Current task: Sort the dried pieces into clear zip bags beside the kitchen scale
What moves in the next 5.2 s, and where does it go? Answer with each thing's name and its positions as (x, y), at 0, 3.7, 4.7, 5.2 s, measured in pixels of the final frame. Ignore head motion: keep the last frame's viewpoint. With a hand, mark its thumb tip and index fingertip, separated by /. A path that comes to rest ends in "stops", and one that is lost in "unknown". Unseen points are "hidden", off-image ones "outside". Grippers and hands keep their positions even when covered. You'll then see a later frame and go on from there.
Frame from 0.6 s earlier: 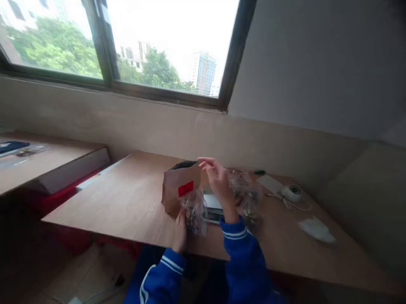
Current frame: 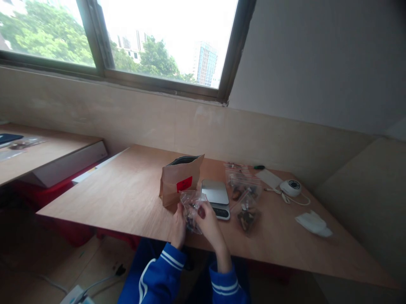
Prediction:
clear zip bag: (192, 209) (194, 212) (201, 210) (199, 208)
right hand: (191, 209)/(191, 203) (203, 218)/(197, 214) (201, 224)/(200, 213) (201, 212)/(203, 207)

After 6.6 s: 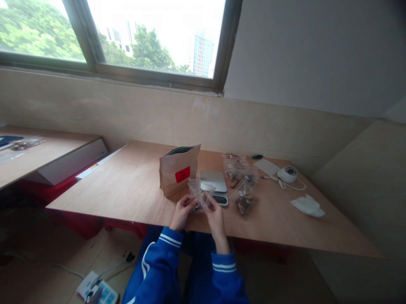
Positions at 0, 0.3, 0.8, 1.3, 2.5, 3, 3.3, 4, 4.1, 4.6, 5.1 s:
clear zip bag: (199, 196) (200, 197) (201, 197) (200, 197) (197, 197) (197, 199) (197, 199) (195, 196) (196, 196) (196, 205) (192, 207)
left hand: (197, 201)/(196, 199) (199, 202)/(199, 198) (197, 199)/(197, 193) (197, 199)/(198, 195) (192, 197)/(191, 194) (191, 196)/(191, 194) (189, 196)/(190, 194) (187, 206)/(186, 194) (187, 205)/(187, 196) (185, 201)/(185, 197) (183, 201)/(183, 199)
right hand: (201, 200)/(204, 190) (203, 200)/(206, 191) (207, 199)/(207, 193) (207, 200)/(209, 194) (178, 144)/(179, 134) (178, 152)/(169, 151) (189, 154)/(183, 146) (195, 203)/(194, 196) (195, 203)/(195, 197) (193, 201)/(192, 194) (190, 205)/(190, 195)

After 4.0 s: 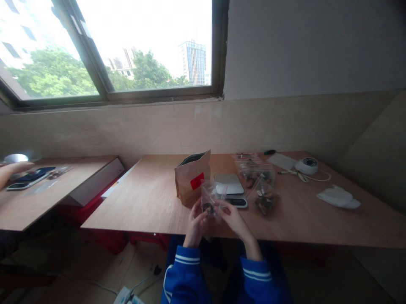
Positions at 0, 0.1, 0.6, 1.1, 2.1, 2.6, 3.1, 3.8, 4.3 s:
clear zip bag: (213, 201) (213, 201) (216, 210) (212, 212) (207, 207) (202, 205) (201, 207) (222, 203) (227, 200)
dark brown dried piece: (209, 209) (208, 207) (211, 210) (215, 208) (223, 200) (201, 153) hidden hidden hidden
left hand: (207, 211)/(203, 199) (206, 211)/(204, 201) (204, 207)/(203, 203) (202, 207)/(202, 205) (199, 209)/(197, 211) (194, 210)/(194, 211) (194, 211)/(193, 211) (209, 222)/(206, 211) (215, 210)/(214, 204)
right hand: (214, 208)/(212, 201) (215, 208)/(213, 202) (212, 206)/(210, 199) (209, 211)/(208, 200) (225, 203)/(225, 197) (201, 155)/(201, 149) (200, 158)/(194, 154) (239, 193)/(240, 188) (238, 197)/(237, 185)

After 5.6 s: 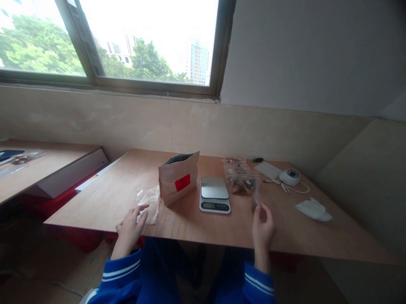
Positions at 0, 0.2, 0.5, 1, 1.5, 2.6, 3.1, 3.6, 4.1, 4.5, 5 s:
clear zip bag of dried pieces: (255, 198) (253, 202) (229, 200) (201, 215) (190, 211) (191, 216) (197, 218) (198, 218) (192, 216) (191, 217) (204, 215)
right hand: (257, 207)/(257, 203) (262, 205)/(261, 202) (247, 204)/(241, 200) (220, 218)/(210, 230) (201, 225)/(200, 222) (205, 217)/(199, 223) (204, 221)/(202, 229) (202, 220)/(201, 224) (201, 222)/(201, 224) (205, 220)/(203, 224) (215, 211)/(214, 213)

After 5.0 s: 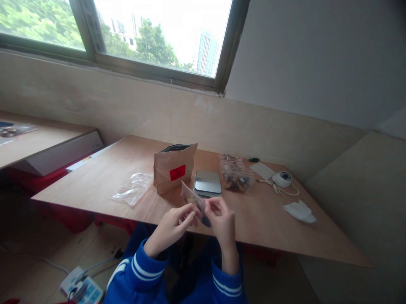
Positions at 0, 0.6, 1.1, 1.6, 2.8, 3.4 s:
clear zip bag of dried pieces: (195, 204) (181, 205) (185, 206) (215, 201) (190, 203) (190, 203)
left hand: (195, 213)/(199, 220) (194, 208)/(195, 221) (195, 217)/(192, 233) (194, 207)/(199, 219) (178, 200)/(183, 191) (178, 200)/(183, 192)
right hand: (206, 203)/(205, 204) (196, 210)/(195, 212) (204, 205)/(203, 205) (236, 197)/(236, 199) (187, 211)/(191, 194) (185, 211)/(192, 194)

